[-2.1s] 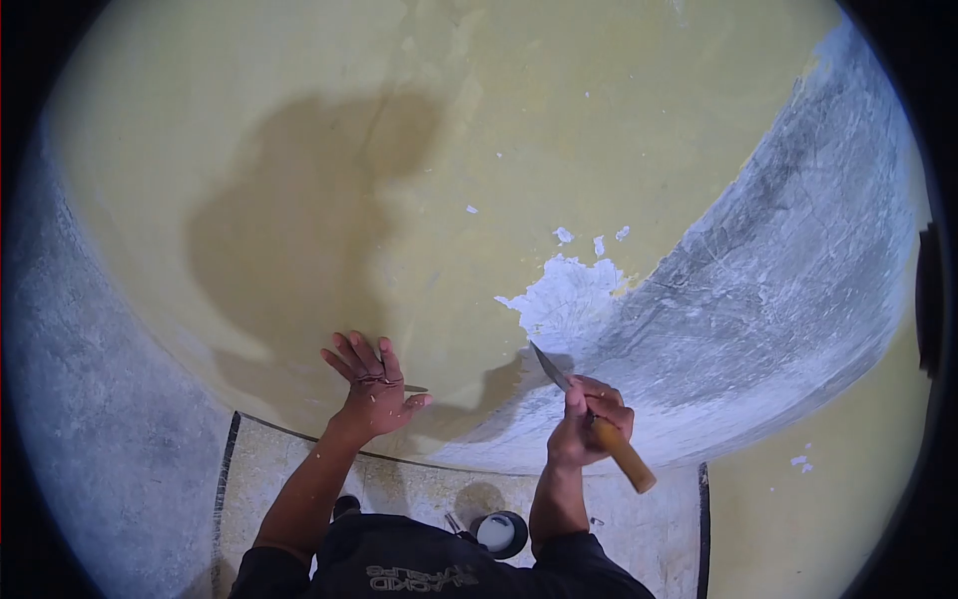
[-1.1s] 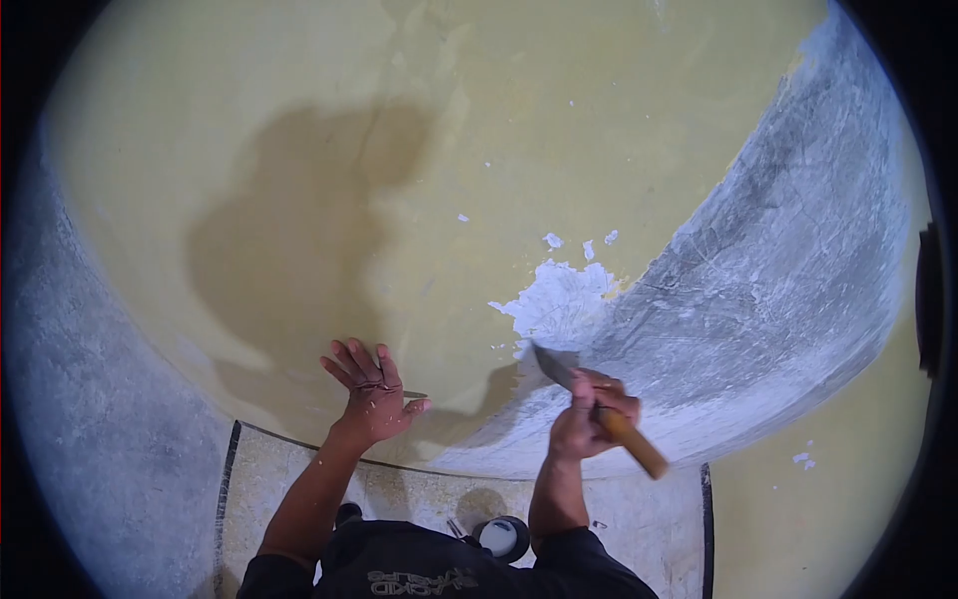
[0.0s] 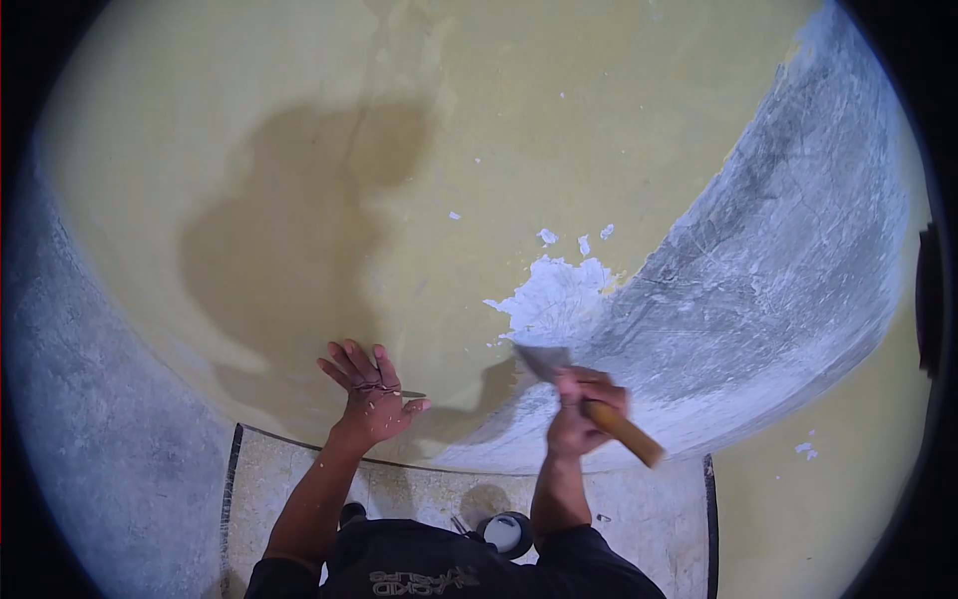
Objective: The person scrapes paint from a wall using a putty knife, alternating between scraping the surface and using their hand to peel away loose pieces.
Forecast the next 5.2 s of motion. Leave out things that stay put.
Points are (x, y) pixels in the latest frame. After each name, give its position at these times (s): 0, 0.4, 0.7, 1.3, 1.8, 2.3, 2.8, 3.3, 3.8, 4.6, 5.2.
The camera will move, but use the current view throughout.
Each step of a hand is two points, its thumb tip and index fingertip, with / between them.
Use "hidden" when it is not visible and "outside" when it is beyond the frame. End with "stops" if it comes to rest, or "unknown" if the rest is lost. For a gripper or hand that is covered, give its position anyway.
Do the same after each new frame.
putty knife with wooden handle: (585, 406) (606, 415) (595, 416) (561, 410) (589, 412) (596, 408) (558, 406) (581, 413) (595, 404) (575, 403) (601, 395)
right hand: (555, 379)/(585, 388) (588, 383)/(602, 397) (570, 387)/(592, 398) (526, 380)/(552, 388) (551, 378)/(577, 387) (568, 378)/(592, 391) (539, 384)/(562, 390) (552, 384)/(570, 396) (564, 376)/(589, 384) (543, 373)/(570, 382) (567, 364)/(594, 380)

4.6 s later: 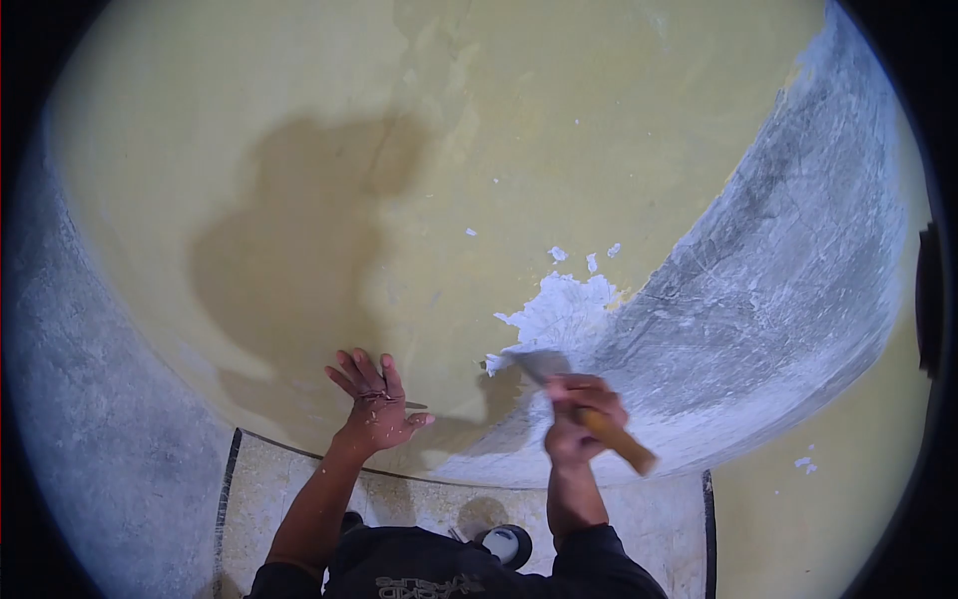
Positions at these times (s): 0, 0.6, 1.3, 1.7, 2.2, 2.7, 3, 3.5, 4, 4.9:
putty knife with wooden handle: (579, 413) (605, 405) (601, 398) (591, 403) (594, 411) (579, 413) (526, 426) (569, 549) (543, 598) (569, 520)
left hand: (433, 413)/(384, 356) (430, 415)/(382, 357) (429, 416)/(382, 356) (428, 416)/(382, 358) (426, 417)/(381, 356) (426, 414)/(375, 353) (422, 420)/(371, 351) (536, 429)/(563, 381) (474, 423)/(452, 377) (410, 395)/(427, 371)
right hand: (549, 384)/(575, 393) (572, 376)/(598, 391) (581, 367)/(610, 384) (559, 370)/(587, 384) (559, 376)/(577, 390) (554, 381)/(569, 397) (509, 406)/(519, 416) (556, 544)/(565, 547) (528, 592)/(537, 596) (545, 517)/(557, 520)

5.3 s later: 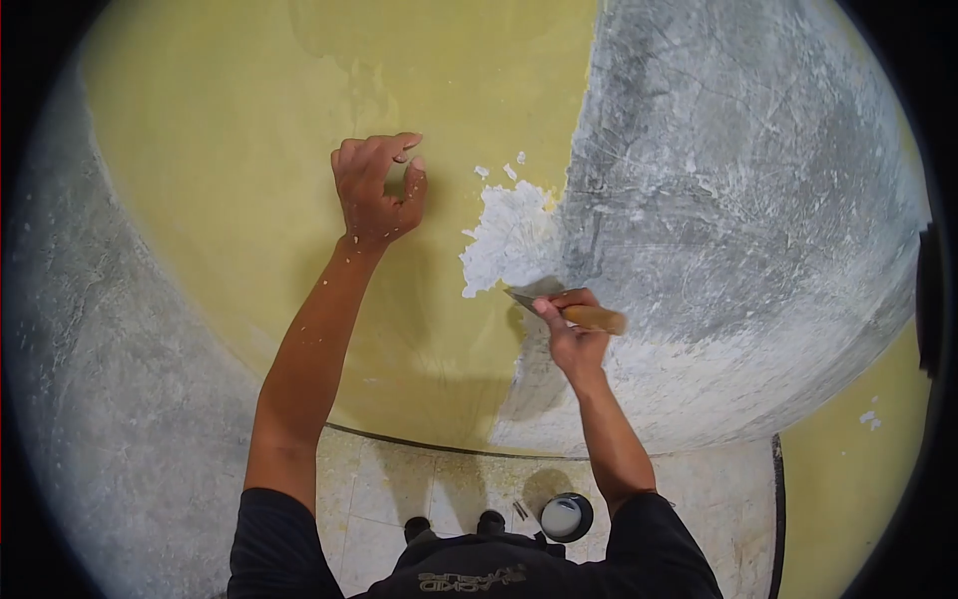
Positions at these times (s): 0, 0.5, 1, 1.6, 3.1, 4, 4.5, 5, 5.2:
putty knife with wooden handle: (563, 311) (543, 312) (528, 314) (549, 322) (564, 320) (554, 314) (529, 319) (529, 322) (548, 330)
right hand: (545, 300)/(558, 308) (524, 296)/(536, 304) (510, 300)/(522, 303) (527, 301)/(537, 308) (540, 298)/(553, 309) (532, 292)/(543, 302) (515, 301)/(530, 308) (515, 307)/(527, 311) (527, 307)/(537, 313)

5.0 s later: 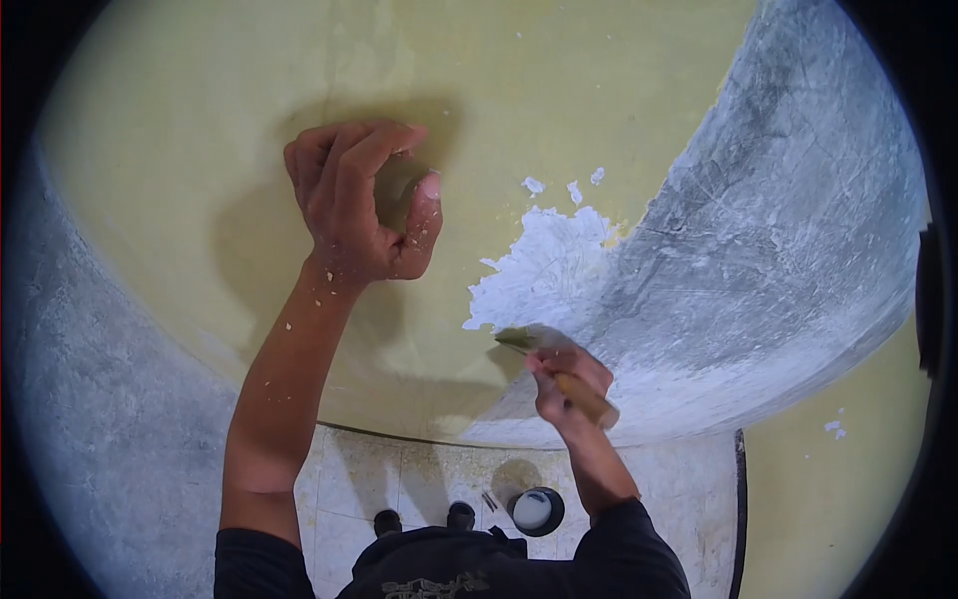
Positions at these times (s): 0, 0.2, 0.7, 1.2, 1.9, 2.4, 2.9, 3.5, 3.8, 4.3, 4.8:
putty knife with wooden handle: (555, 376) (579, 389) (609, 389) (583, 384) (586, 389) (589, 385) (566, 386) (569, 385) (605, 393) (598, 386) (565, 387)
right hand: (536, 354)/(553, 363) (553, 357)/(567, 368) (571, 360)/(590, 372) (558, 356)/(576, 367) (558, 360)/(575, 371) (561, 359)/(574, 368) (551, 368)/(562, 372) (563, 363)/(573, 373) (577, 364)/(596, 375) (573, 359)/(589, 369) (547, 363)/(560, 371)

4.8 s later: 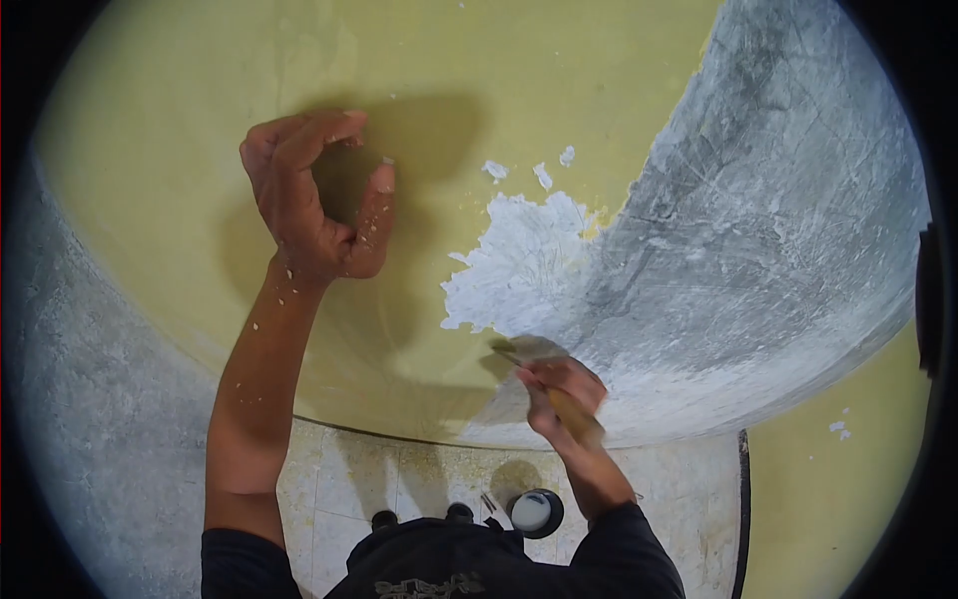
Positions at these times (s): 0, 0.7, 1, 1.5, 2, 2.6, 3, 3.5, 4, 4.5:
putty knife with wooden handle: (548, 391) (538, 383) (547, 380) (478, 381) (505, 551) (541, 539) (575, 520) (570, 509) (586, 418) (578, 393)
left hand: (378, 167)/(357, 114) (372, 171)/(349, 121) (370, 173)/(350, 123) (380, 284)/(386, 242) (445, 417)/(459, 399) (445, 343)/(450, 340) (432, 356)/(442, 351) (439, 363)/(444, 361) (464, 415)/(474, 400) (367, 306)/(375, 297)
right hand: (529, 365)/(542, 374) (507, 358)/(526, 369) (525, 347)/(533, 363) (475, 372)/(486, 389) (490, 543)/(499, 548) (533, 532)/(542, 533) (567, 518)/(578, 516) (553, 511)/(572, 504) (562, 407)/(596, 408) (544, 381)/(568, 386)

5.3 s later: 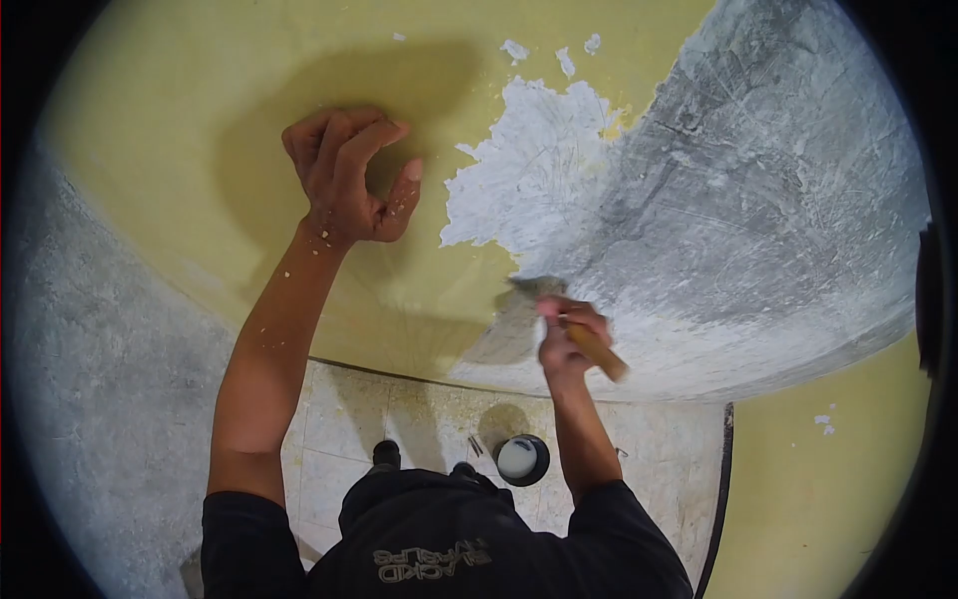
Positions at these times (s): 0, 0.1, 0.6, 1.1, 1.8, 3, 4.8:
putty knife with wooden handle: (569, 328) (572, 331) (574, 334) (595, 321) (582, 318) (553, 312) (571, 313)
right hand: (547, 311)/(572, 321) (536, 310)/(561, 316) (542, 297)/(572, 310) (575, 295)/(606, 310) (556, 291)/(587, 308) (541, 293)/(565, 302) (552, 281)/(583, 297)

